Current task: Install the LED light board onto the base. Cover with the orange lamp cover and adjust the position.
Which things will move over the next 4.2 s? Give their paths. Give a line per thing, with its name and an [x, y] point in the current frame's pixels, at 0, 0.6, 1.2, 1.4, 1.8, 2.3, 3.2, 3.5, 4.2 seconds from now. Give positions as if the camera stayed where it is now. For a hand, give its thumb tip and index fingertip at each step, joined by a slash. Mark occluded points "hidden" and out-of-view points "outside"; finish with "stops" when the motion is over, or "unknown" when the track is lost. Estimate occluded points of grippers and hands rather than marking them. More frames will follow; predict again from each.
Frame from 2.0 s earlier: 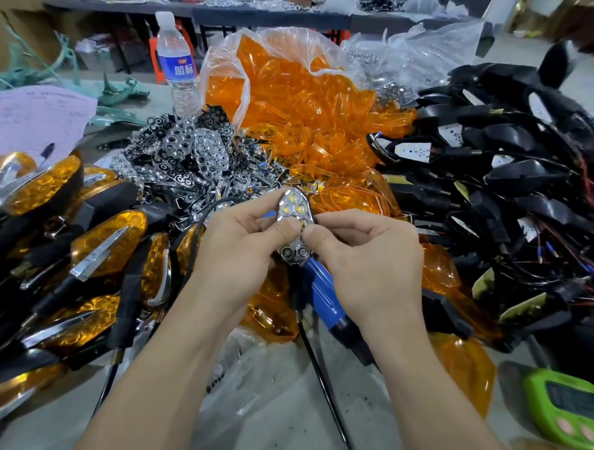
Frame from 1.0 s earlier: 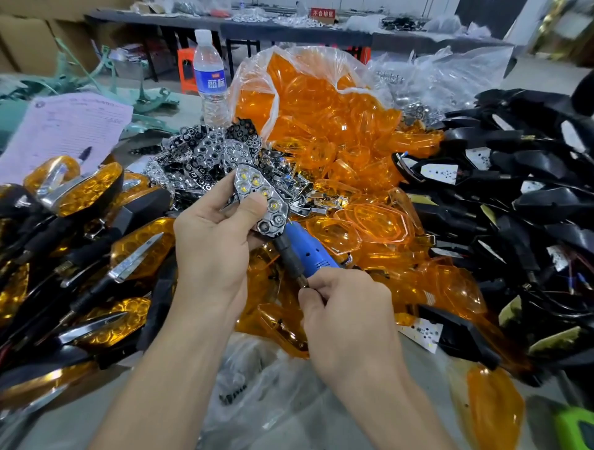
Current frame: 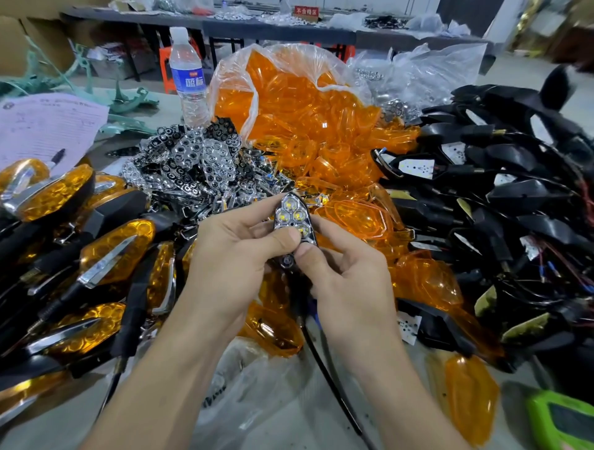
black turn signal base with LED board and cable: [294, 230] [290, 240] [284, 253] [291, 251] [281, 242] [241, 222] [287, 248] [279, 242] [296, 239]
orange lamp cover with chrome strip: hidden hidden hidden hidden hidden hidden [321, 243] [309, 244] [310, 237]
left hand: [296, 234]/[299, 200] [265, 199]/[293, 218] [282, 200]/[275, 230] [291, 207]/[300, 219] [284, 218]/[283, 239] [238, 201]/[245, 195] [298, 226]/[308, 227] [286, 221]/[300, 218] [284, 222]/[307, 233]
right hand: [295, 241]/[293, 218] [291, 252]/[305, 220] [276, 260]/[278, 231] [286, 261]/[287, 217] [283, 242]/[295, 257] [253, 330]/[243, 291] [311, 253]/[319, 245] [302, 259]/[314, 231] [284, 252]/[326, 245]

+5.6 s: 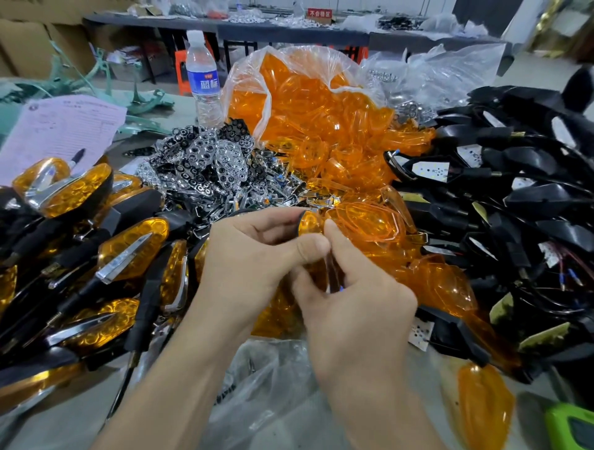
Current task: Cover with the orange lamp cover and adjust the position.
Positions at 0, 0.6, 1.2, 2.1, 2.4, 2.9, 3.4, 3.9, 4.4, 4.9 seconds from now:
black turn signal base with LED board and cable: [314, 251] [309, 253] [327, 244] [370, 226] [362, 221] [356, 245] [354, 252] [385, 231] [387, 234] [339, 249]
orange lamp cover with chrome strip: [317, 249] [305, 247] [314, 243] [377, 223] [368, 236] [363, 264] [365, 266] [387, 237] [398, 234] [342, 258]
left hand: [335, 257]/[319, 219] [301, 221]/[319, 211] [295, 207]/[325, 210] [340, 241]/[341, 208] [344, 272]/[344, 213] [337, 284]/[343, 218] [343, 269]/[347, 238] [340, 246]/[330, 244] [320, 240]/[321, 213] [322, 256]/[345, 208]
right hand: [290, 266]/[323, 220] [308, 248]/[305, 207] [291, 262]/[321, 216] [376, 221]/[356, 205] [367, 257]/[364, 207] [338, 275]/[345, 223] [348, 271]/[350, 230] [391, 229]/[383, 208] [416, 217]/[377, 229] [348, 242]/[321, 232]

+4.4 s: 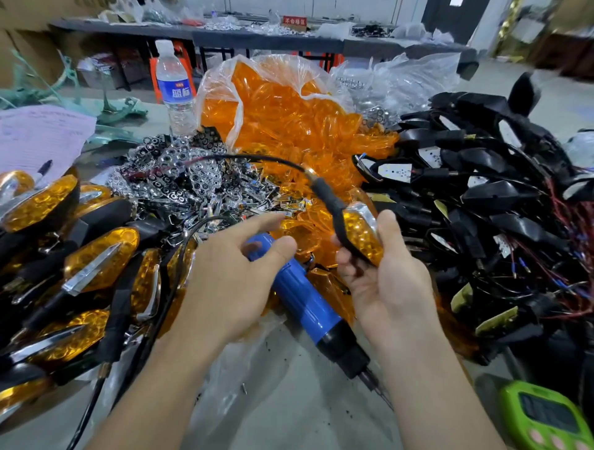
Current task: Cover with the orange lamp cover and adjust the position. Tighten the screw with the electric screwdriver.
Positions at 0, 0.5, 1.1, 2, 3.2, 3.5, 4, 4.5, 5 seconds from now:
black turn signal base with LED board and cable: [353, 234] [305, 250] [294, 246] [317, 220] [251, 219] [170, 202] [188, 225] [208, 247] [227, 256]
orange lamp cover with chrome strip: [363, 233] [308, 258] [299, 258] [321, 226] [258, 201] hidden hidden hidden [211, 266]
left hand: [288, 242]/[289, 216] [290, 257]/[311, 211] [301, 229]/[317, 209] [313, 251]/[304, 201] [246, 207]/[264, 201] [163, 170]/[186, 184] [162, 192]/[174, 184] [179, 213]/[190, 202] [223, 243]/[223, 228]
right hand: [378, 216]/[344, 229] [310, 242]/[287, 235] [285, 263]/[278, 216] [329, 228]/[309, 213] [256, 237]/[269, 218] [221, 296]/[214, 309] [193, 368]/[199, 374] [203, 375]/[215, 351] [170, 356]/[202, 383]

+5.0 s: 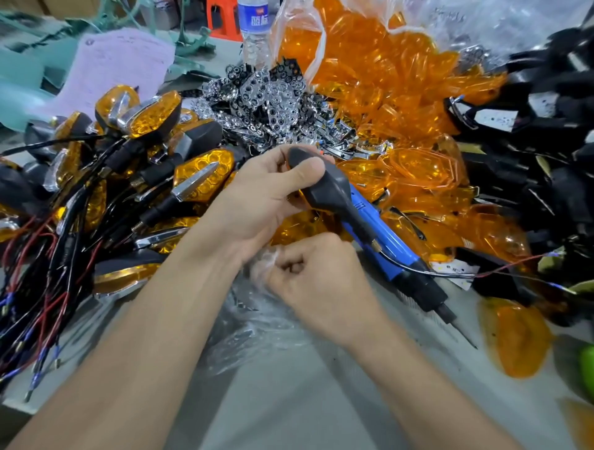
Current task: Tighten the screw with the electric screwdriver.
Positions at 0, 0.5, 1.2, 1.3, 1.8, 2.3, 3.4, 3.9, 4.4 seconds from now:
black turn signal base with LED board and cable: [320, 182] [318, 183] [317, 161] [327, 163] [353, 202] [355, 206] [338, 186] [308, 152] [245, 140]
orange lamp cover with chrome strip: [304, 190] [300, 176] [293, 155] [301, 156] hidden hidden hidden hidden hidden
blue electric screwdriver: [385, 243] [385, 243] [385, 243] [385, 243] [385, 243] [385, 243] [385, 243] [364, 226] [484, 132]
small screw: hidden hidden [339, 191] [362, 180] [373, 182] [360, 188] [341, 173] [307, 132] hidden
left hand: [321, 166]/[317, 155] [311, 161]/[319, 161] [322, 166]/[323, 141] [327, 169]/[330, 137] [347, 206]/[352, 188] [350, 209]/[357, 192] [326, 187]/[343, 169] [288, 150]/[315, 135] [228, 116]/[248, 125]
right hand: [264, 264]/[294, 288] [279, 274]/[293, 285] [342, 196]/[340, 195] [367, 183]/[364, 176] [374, 183]/[376, 187] [356, 189]/[370, 191] [362, 229]/[379, 211] [355, 238]/[372, 209] [427, 167]/[457, 151]

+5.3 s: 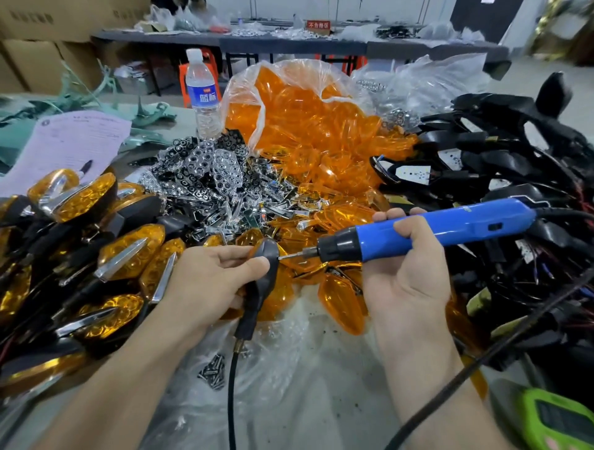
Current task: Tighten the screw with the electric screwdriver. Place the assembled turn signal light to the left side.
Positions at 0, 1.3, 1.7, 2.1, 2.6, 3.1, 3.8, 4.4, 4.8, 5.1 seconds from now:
black turn signal base with LED board and cable: [263, 269] [253, 276] [254, 276] [243, 254] [229, 226] [183, 206] [249, 187] [223, 198] [208, 203] [217, 203]
orange lamp cover with chrome strip: [254, 254] hidden hidden hidden [248, 223] hidden hidden [206, 208] [199, 216] [211, 218]
blue electric screwdriver: [418, 232] hidden hidden hidden [365, 226] [297, 266] [229, 240] stops
left hand: [265, 261]/[258, 248] [257, 261]/[259, 234] [263, 261]/[259, 240] unknown

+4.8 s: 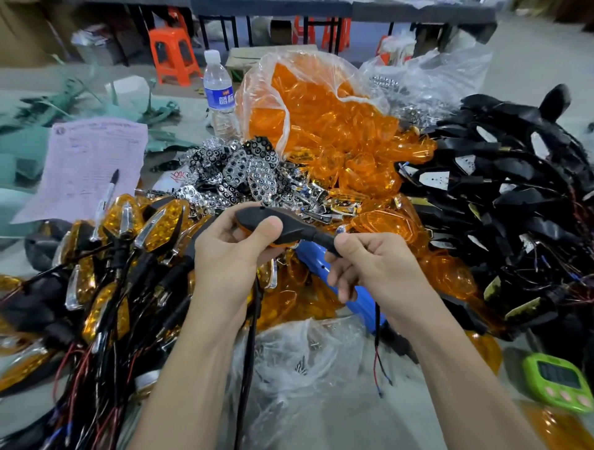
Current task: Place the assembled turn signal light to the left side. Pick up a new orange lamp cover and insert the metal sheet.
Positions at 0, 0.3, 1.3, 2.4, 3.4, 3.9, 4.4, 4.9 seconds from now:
black turn signal base with LED board and cable: [274, 225] [287, 228] [350, 199] [175, 182] [161, 221] stops
orange lamp cover with chrome strip: [271, 239] [288, 244] [348, 194] [185, 180] [162, 208] stops
chrome metal strip: hidden hidden hidden hidden hidden [320, 202] [406, 225] [410, 231]
left hand: [274, 224]/[265, 211] [288, 213]/[280, 220] [363, 177]/[356, 182] [178, 203]/[166, 159] [280, 204]/[275, 172] [292, 208]/[304, 200] [353, 224]/[356, 206] [359, 223]/[357, 203]
right hand: [335, 238]/[327, 263] [342, 249]/[341, 228] [381, 233]/[378, 223] [183, 367]/[151, 367] [315, 213]/[306, 190] [322, 203]/[329, 217] [399, 224]/[386, 227] [400, 230]/[393, 237]

